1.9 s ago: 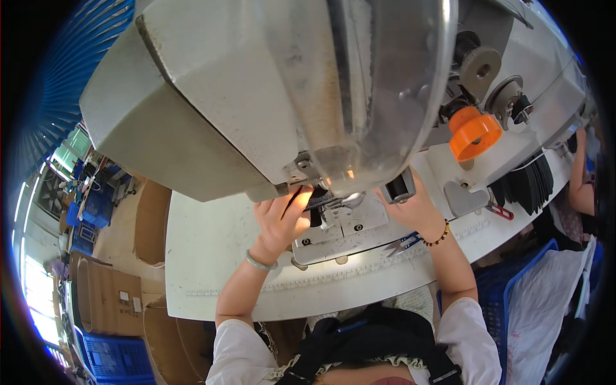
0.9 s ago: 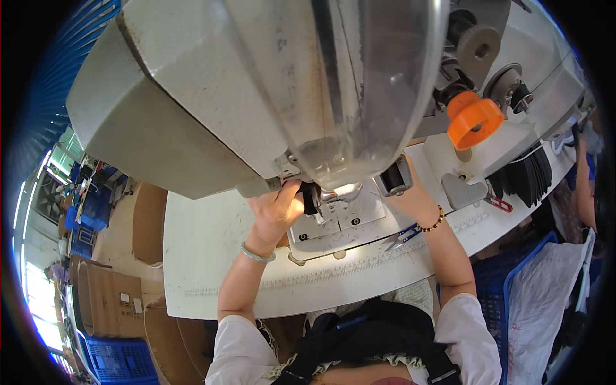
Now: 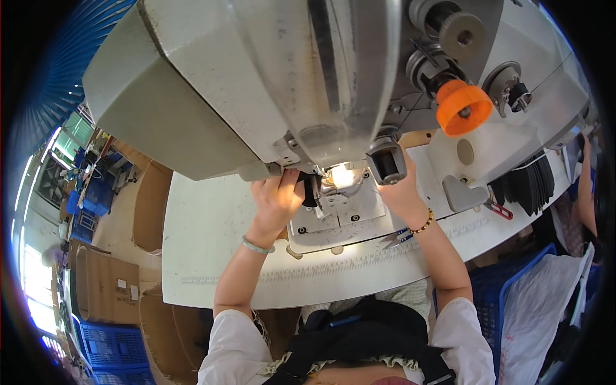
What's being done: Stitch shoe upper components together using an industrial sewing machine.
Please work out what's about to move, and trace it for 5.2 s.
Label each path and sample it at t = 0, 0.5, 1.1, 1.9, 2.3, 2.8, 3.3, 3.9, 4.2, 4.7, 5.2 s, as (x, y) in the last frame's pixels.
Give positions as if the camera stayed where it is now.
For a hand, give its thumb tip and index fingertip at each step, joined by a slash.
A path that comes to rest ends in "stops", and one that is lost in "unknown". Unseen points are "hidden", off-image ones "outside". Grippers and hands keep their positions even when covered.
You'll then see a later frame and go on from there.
black shoe upper: (309, 189) (241, 172) (239, 171) (288, 176) (304, 172) (306, 175) (311, 174) (332, 184) (334, 186) (338, 192) (339, 196)
left hand: (293, 177)/(295, 166) (214, 163)/(204, 159) (209, 163)/(193, 155) (256, 158)/(244, 143) (289, 158)/(285, 156) (289, 163)/(292, 163) (301, 169)/(300, 168) (310, 195)/(312, 187) (314, 194)/(317, 184) (316, 202)/(317, 193) (316, 204)/(319, 194)
right hand: (370, 161)/(366, 152) (378, 156)/(384, 135) (359, 134)/(358, 127) (357, 129)/(355, 122) (362, 138)/(358, 129) (368, 150)/(363, 143) (362, 155)/(353, 141) (367, 177)/(357, 166) (372, 180)/(362, 169) (370, 186)/(371, 179) (371, 183)/(374, 176)

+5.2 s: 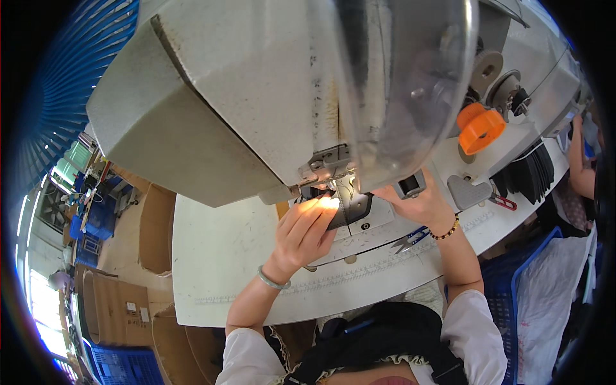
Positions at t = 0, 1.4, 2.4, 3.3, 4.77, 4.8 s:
black shoe upper: (350, 207) (349, 204) (349, 201) (348, 204) (319, 195) (319, 196)
left hand: (328, 217)/(330, 207) (328, 215)/(330, 208) (326, 217)/(329, 205) (324, 213)/(331, 206) (318, 201)/(322, 194) (316, 201)/(320, 195)
right hand: (380, 191)/(383, 185) (379, 195)/(379, 186) (383, 187)/(376, 182) (381, 185)/(375, 179) (378, 179)/(373, 175) (378, 178)/(372, 174)

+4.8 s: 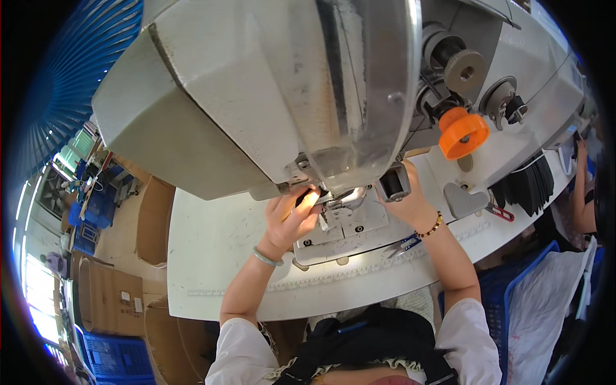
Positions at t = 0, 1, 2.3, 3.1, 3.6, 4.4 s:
black shoe upper: (314, 195) (311, 193) (288, 184) (255, 243) (310, 307) (317, 310)
blue thread snips: (405, 245) (405, 245) (405, 245) (395, 252) (312, 249) (321, 244)
left hand: (312, 200)/(315, 195) (307, 191)/(307, 191) (258, 174)/(252, 167) (184, 232)/(182, 228) (263, 260)/(266, 258) (285, 252)/(290, 248)
right hand: (373, 182)/(367, 177) (370, 179)/(368, 171) (369, 169)/(364, 153) (396, 255)/(393, 248) (317, 260)/(295, 237) (327, 253)/(318, 241)

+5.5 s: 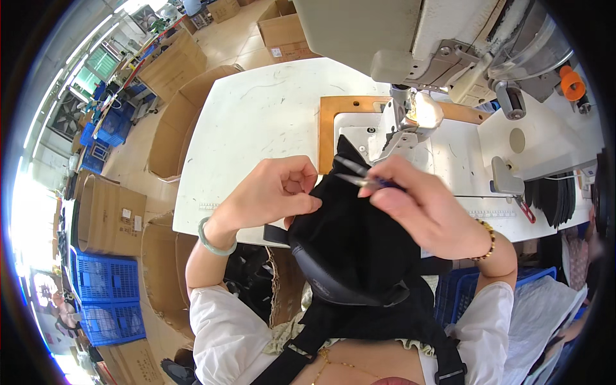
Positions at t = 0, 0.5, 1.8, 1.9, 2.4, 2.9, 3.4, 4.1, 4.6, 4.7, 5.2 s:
black shoe upper: (351, 241) (352, 234) (338, 212) (287, 187) (182, 127) hidden hidden hidden hidden hidden hidden
black shoe upper: hidden hidden hidden hidden hidden hidden (264, 273) (170, 257) (288, 199) (293, 193) (295, 205)
blue thread snips: (371, 179) (338, 176) (429, 141) (483, 181) (460, 188) (465, 189) stops
left hand: (311, 208)/(306, 194) (306, 185)/(309, 179) (259, 172)/(265, 168) (205, 162)/(209, 160) (149, 233)/(151, 232) (255, 277)/(248, 273) (255, 271)/(255, 270) (126, 271)/(123, 258) (222, 164)/(229, 157) (201, 153)/(205, 142) (277, 214)/(290, 167)
right hand: (376, 202)/(377, 187) (341, 194)/(346, 168) (416, 164)/(426, 134) (470, 186)/(481, 160) (449, 191)/(453, 177) (409, 184)/(408, 169) (367, 208)/(360, 203) (319, 235)/(302, 206) (338, 247)/(331, 224) (334, 237)/(328, 211) (329, 213)/(335, 180)

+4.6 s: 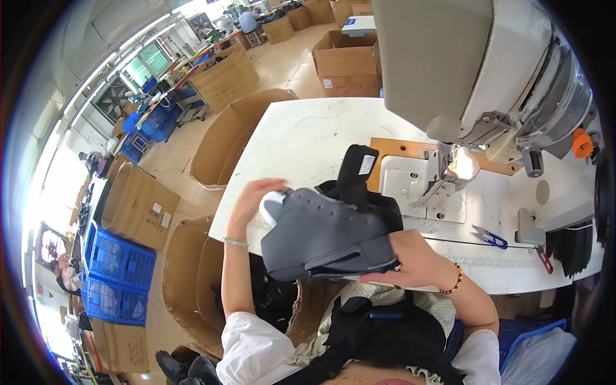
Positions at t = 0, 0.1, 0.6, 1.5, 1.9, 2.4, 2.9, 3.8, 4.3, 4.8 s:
black shoe upper: (332, 229) (341, 224) (343, 235) (352, 227) (355, 232) (355, 239) (354, 238) (345, 248) (348, 246) (357, 236)
left hand: (273, 186)/(280, 180) (257, 172)/(262, 162) (326, 240)/(344, 201) (334, 201)/(338, 175) (347, 210)/(371, 192) (354, 204)/(365, 195) (355, 207)/(357, 199) (373, 242)/(340, 224) (327, 257)/(343, 226) (371, 212)/(369, 195)
right hand: (372, 278)/(369, 257) (371, 269)/(369, 245) (372, 247)/(381, 218) (376, 216)/(381, 190) (363, 225)/(371, 199) (366, 237)/(378, 212) (364, 240)/(393, 220) (371, 261)/(387, 230) (379, 268)/(376, 235) (407, 238)/(412, 219)

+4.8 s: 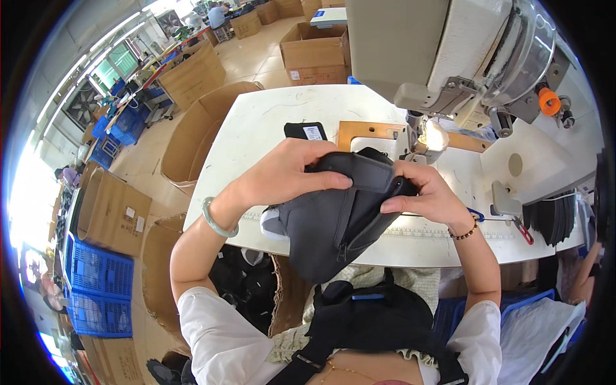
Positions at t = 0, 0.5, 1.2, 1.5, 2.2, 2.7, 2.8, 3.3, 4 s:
black shoe upper: (332, 212) (330, 203) (335, 198) (335, 196) (327, 134) (324, 117) (327, 111) (393, 139) (393, 138)
left hand: (344, 185)/(341, 171) (339, 176)/(330, 167) (363, 179)/(341, 163) (365, 177)/(344, 160) (359, 213)/(361, 226) (329, 131)/(348, 140) (341, 115)/(353, 131) (391, 101)/(397, 99) (380, 111)/(391, 108)
right hand: (383, 210)/(386, 192) (380, 199)/(385, 191) (381, 206)/(379, 197) (380, 205)/(381, 194) (351, 155)/(352, 166) (375, 172)/(371, 171) (426, 185)/(425, 176) (425, 126)/(438, 101) (443, 130)/(444, 117)

